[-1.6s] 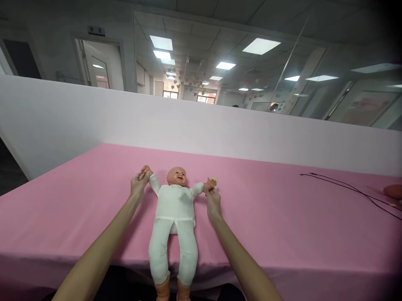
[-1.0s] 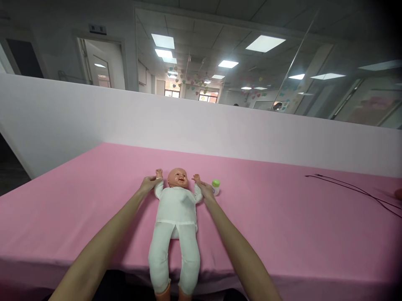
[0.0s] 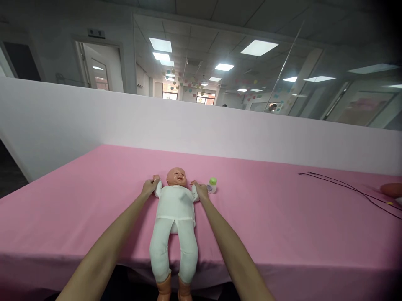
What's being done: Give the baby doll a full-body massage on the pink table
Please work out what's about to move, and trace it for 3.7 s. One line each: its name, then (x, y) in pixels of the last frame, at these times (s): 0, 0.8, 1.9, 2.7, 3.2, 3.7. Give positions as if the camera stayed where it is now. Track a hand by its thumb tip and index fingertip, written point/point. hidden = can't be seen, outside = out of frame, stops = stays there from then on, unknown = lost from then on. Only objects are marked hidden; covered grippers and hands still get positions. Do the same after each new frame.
left hand: (162, 179)/(157, 186) (160, 186)/(159, 188) (160, 189)/(159, 189) (153, 211)/(154, 211) (164, 182)/(160, 190) (151, 210)/(155, 208)
right hand: (193, 182)/(191, 185) (197, 191)/(198, 185) (197, 189)/(197, 185) (200, 217)/(195, 209) (194, 185)/(194, 191) (201, 213)/(198, 205)

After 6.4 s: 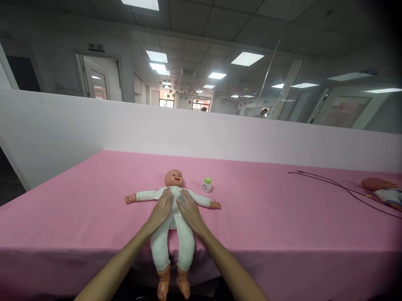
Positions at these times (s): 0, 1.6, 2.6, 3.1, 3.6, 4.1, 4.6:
right hand: (176, 200)/(177, 190) (180, 210)/(184, 200) (174, 208)/(175, 197) (204, 196)/(203, 193) unknown

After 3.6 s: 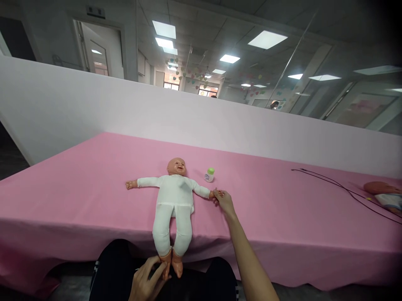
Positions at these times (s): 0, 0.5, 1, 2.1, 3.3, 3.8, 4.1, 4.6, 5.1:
left hand: (164, 273)/(169, 263) (153, 221)/(152, 216) (148, 212)/(149, 209) (140, 245)/(141, 237) (139, 249)/(141, 242) (161, 196)/(162, 194) (143, 268)/(143, 259) (163, 190)/(164, 190) (144, 262)/(146, 253)

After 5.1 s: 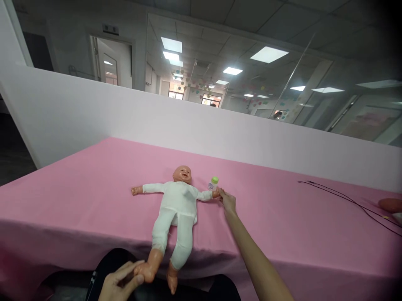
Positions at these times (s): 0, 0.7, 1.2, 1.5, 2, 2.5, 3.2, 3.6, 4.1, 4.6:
left hand: (144, 276)/(146, 266) (148, 259)/(148, 251) (145, 243)/(147, 244) (147, 190)/(146, 184) (151, 183)/(147, 183) (180, 186)/(178, 184) (160, 172)/(158, 175) (175, 180)/(173, 182) (164, 177)/(163, 179) (161, 177)/(159, 180)
right hand: (217, 186)/(218, 192) (221, 189)/(221, 194) (195, 253)/(192, 267) (184, 270)/(174, 262) (228, 273)/(220, 250) (184, 203)/(184, 197) (203, 235)/(202, 220) (194, 213)/(194, 203) (199, 242)/(199, 226) (202, 251)/(201, 234)

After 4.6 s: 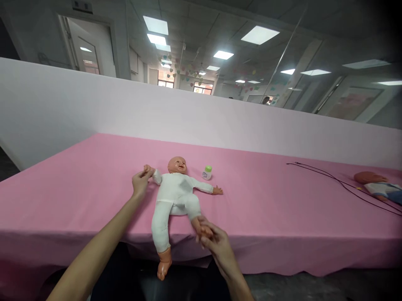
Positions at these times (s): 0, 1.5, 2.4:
left hand: (154, 170)/(153, 173) (169, 179)/(168, 177) (152, 172)/(144, 166)
right hand: (198, 236)/(196, 220) (184, 207)/(185, 197) (192, 240)/(190, 224)

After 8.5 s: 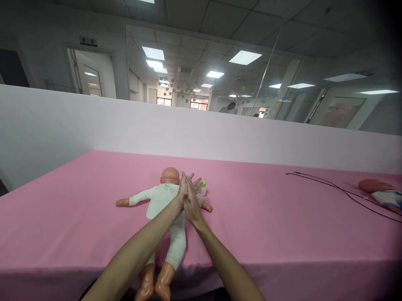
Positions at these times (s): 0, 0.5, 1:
right hand: (186, 187)/(187, 175) (162, 203)/(167, 184) unknown

